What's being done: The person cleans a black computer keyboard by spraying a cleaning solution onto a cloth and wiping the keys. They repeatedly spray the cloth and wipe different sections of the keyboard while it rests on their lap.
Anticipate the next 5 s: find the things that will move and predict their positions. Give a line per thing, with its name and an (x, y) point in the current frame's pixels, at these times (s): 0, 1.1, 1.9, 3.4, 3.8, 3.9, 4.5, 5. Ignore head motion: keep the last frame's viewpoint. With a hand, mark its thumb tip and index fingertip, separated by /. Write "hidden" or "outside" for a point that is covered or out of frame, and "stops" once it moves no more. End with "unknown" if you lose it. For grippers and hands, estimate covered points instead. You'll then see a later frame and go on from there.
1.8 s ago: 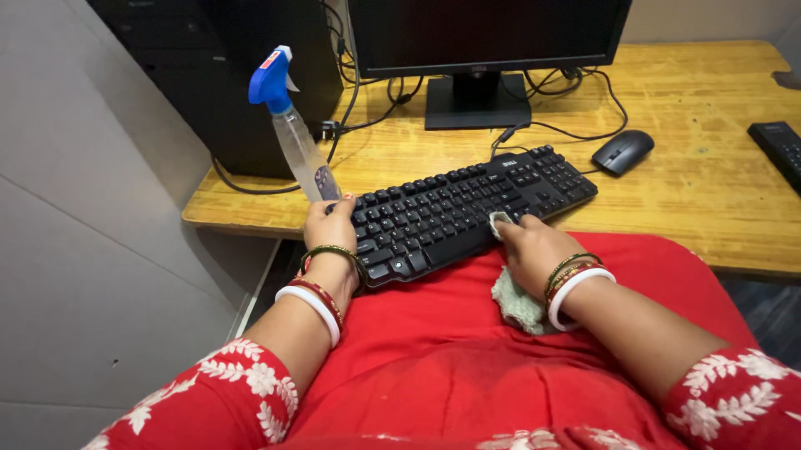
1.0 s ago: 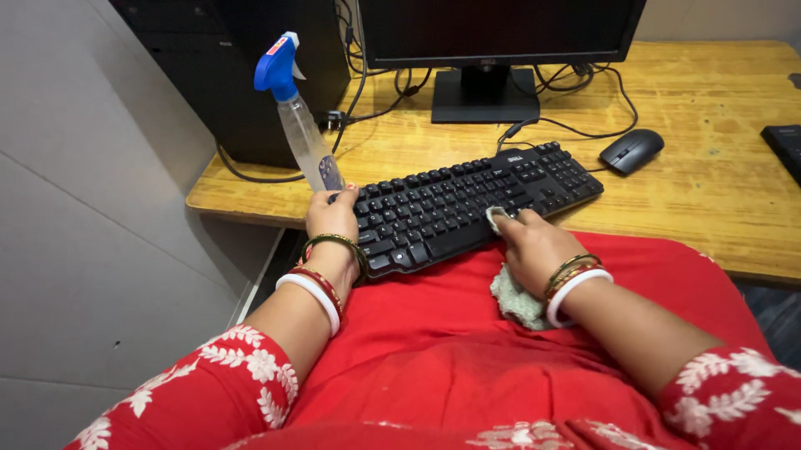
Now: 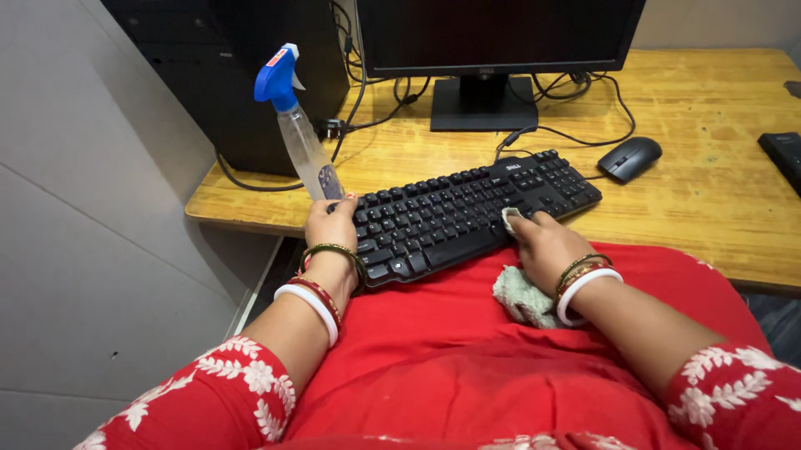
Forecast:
pale green cleaning cloth: (519, 289) (517, 289) (515, 306) (526, 288) (534, 284) (540, 276) (535, 239) (517, 262)
left hand: (353, 193)/(350, 202) (350, 192)/(347, 201) (350, 192)/(347, 201) (352, 195)/(346, 206) (381, 189)/(376, 187) (460, 216)/(459, 216) (537, 305)/(529, 287) (530, 317)/(532, 310)
right hand: (521, 240)/(510, 223) (515, 240)/(504, 218) (508, 263)/(496, 239) (527, 237)/(517, 218) (535, 234)/(528, 209) (549, 223)/(545, 197) (547, 210)/(542, 184) (523, 231)/(519, 208)

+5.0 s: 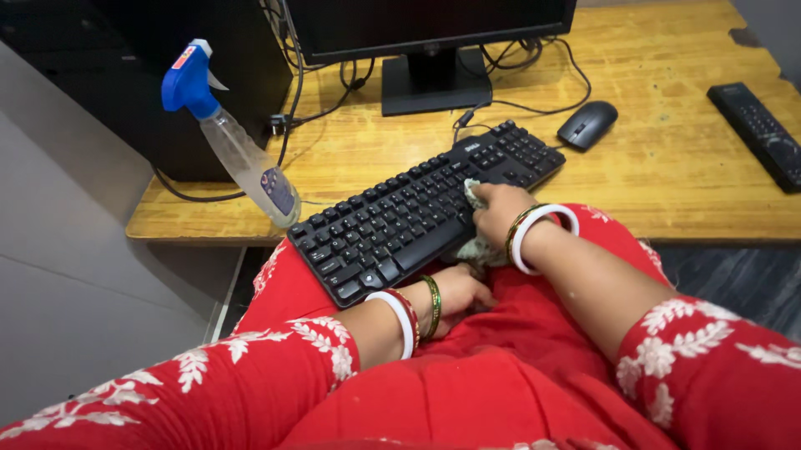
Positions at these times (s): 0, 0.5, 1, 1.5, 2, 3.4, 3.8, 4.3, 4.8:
pale green cleaning cloth: (477, 245) (473, 239) (468, 246) (457, 253) (472, 247) (432, 215) (427, 214) (419, 220) (414, 234)
left hand: (495, 299)/(497, 292) (494, 292)/(486, 274) (404, 205)/(406, 203) (319, 211)/(291, 208) (309, 206)/(274, 200) (307, 189)/(288, 199) (303, 188)/(295, 200) (303, 189)/(295, 200) (302, 193)/(288, 202)
right hand: (480, 213)/(475, 189) (482, 212)/(470, 188) (469, 219)/(458, 195) (459, 222)/(449, 191) (475, 212)/(466, 191) (453, 233)/(433, 210) (444, 234)/(427, 209) (439, 241)/(419, 216) (426, 254)/(411, 229)

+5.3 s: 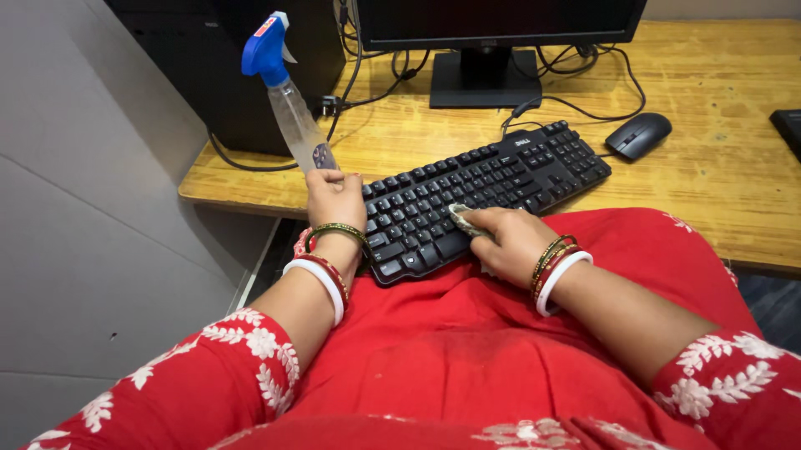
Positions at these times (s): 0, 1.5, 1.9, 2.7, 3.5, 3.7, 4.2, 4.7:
pale green cleaning cloth: (463, 220) (446, 231) (443, 230) (432, 239) (435, 241) (462, 228) (445, 245) (435, 247)
left hand: (355, 175)/(338, 177) (354, 171)/(327, 172) (356, 172)/(329, 173) (359, 172)/(331, 173) (377, 170)/(362, 180) (385, 174)/(368, 181) stops
right hand: (477, 238)/(459, 217) (457, 246)/(444, 225) (456, 246)/(442, 224) (445, 257)/(428, 234) (439, 246)/(430, 244) (463, 237)/(448, 216) (459, 272)/(435, 235) (455, 271)/(427, 235)

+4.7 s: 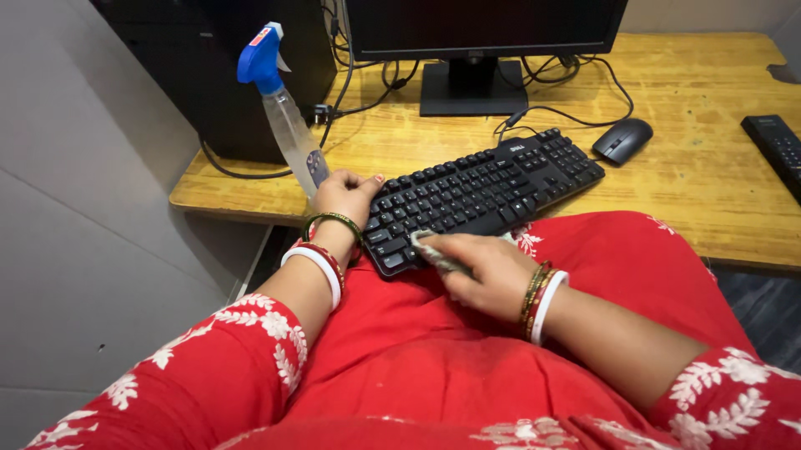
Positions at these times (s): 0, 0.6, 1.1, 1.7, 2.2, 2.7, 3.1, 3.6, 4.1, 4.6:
pale green cleaning cloth: (433, 252) (418, 263) (413, 265) (409, 268) (397, 242) (392, 252) (396, 261) (436, 248) (424, 247) (445, 248)
left hand: (380, 179)/(364, 192) (381, 183)/(365, 195) (380, 183)/(365, 195) (381, 183)/(365, 196) (343, 163)/(355, 179) (364, 171)/(401, 183) (380, 182)/(402, 187) (378, 174)/(403, 183) (376, 176)/(394, 182) (378, 178)/(395, 179)
right hand: (453, 276)/(424, 241) (439, 290)/(408, 255) (435, 290)/(404, 256) (433, 294)/(398, 259) (404, 268)/(387, 238) (405, 272)/(383, 252) (412, 282)/(391, 258) (442, 269)/(421, 232) (436, 269)/(415, 240) (452, 269)/(429, 236)

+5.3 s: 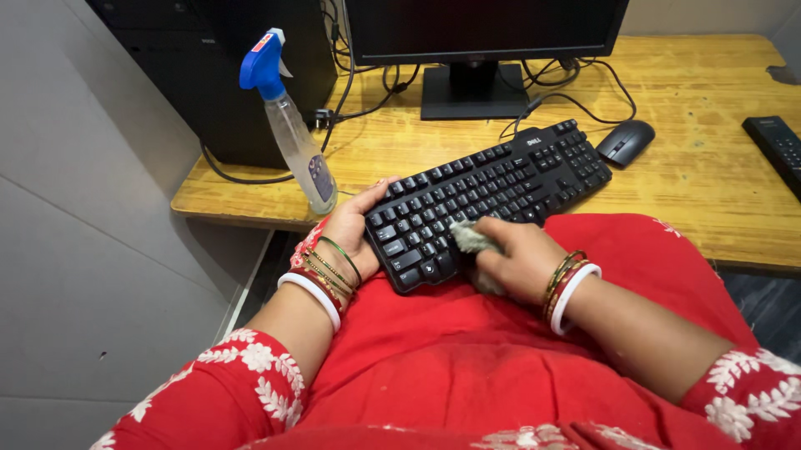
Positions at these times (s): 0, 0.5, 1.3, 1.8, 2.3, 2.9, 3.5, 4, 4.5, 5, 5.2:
pale green cleaning cloth: (476, 246) (478, 244) (501, 248) (513, 249) (516, 247) (528, 247) (538, 240) (544, 243) (539, 248) (552, 241) (558, 232)
right hand: (478, 256)/(465, 241) (482, 255)/(472, 230) (499, 248)/(487, 212) (518, 231)/(515, 203) (523, 225)/(520, 195) (534, 220)/(530, 203) (547, 218)/(547, 189) (556, 208)/(562, 184) (541, 232)/(543, 196) (550, 209)/(545, 193) (573, 176)/(560, 176)

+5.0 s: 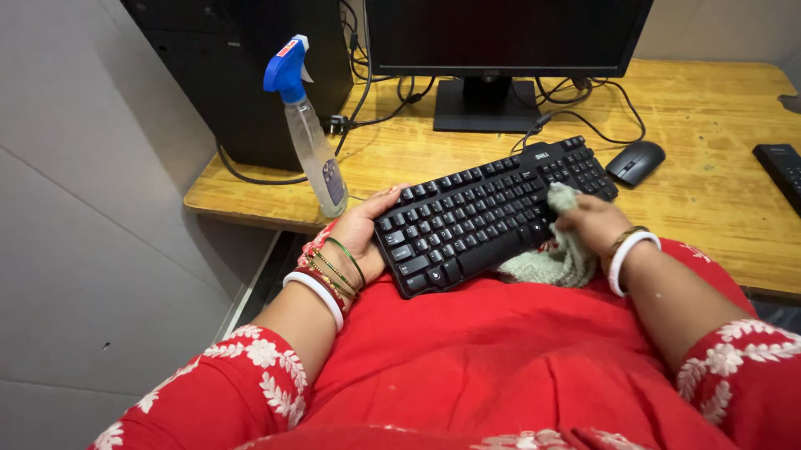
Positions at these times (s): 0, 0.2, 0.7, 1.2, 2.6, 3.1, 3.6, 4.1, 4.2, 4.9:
pale green cleaning cloth: (559, 251) (566, 243) (581, 229) (570, 235) (545, 250) (533, 255) (533, 259) (524, 262) (527, 262) (519, 262)
right hand: (559, 219)/(554, 203) (584, 188)/(571, 187) (616, 180)/(601, 176) (582, 183)/(579, 170) (565, 213)/(545, 193) (550, 214)/(533, 199) (546, 214)/(535, 198) (539, 222)/(526, 201) (542, 218)/(529, 199) (533, 226)/(518, 208)

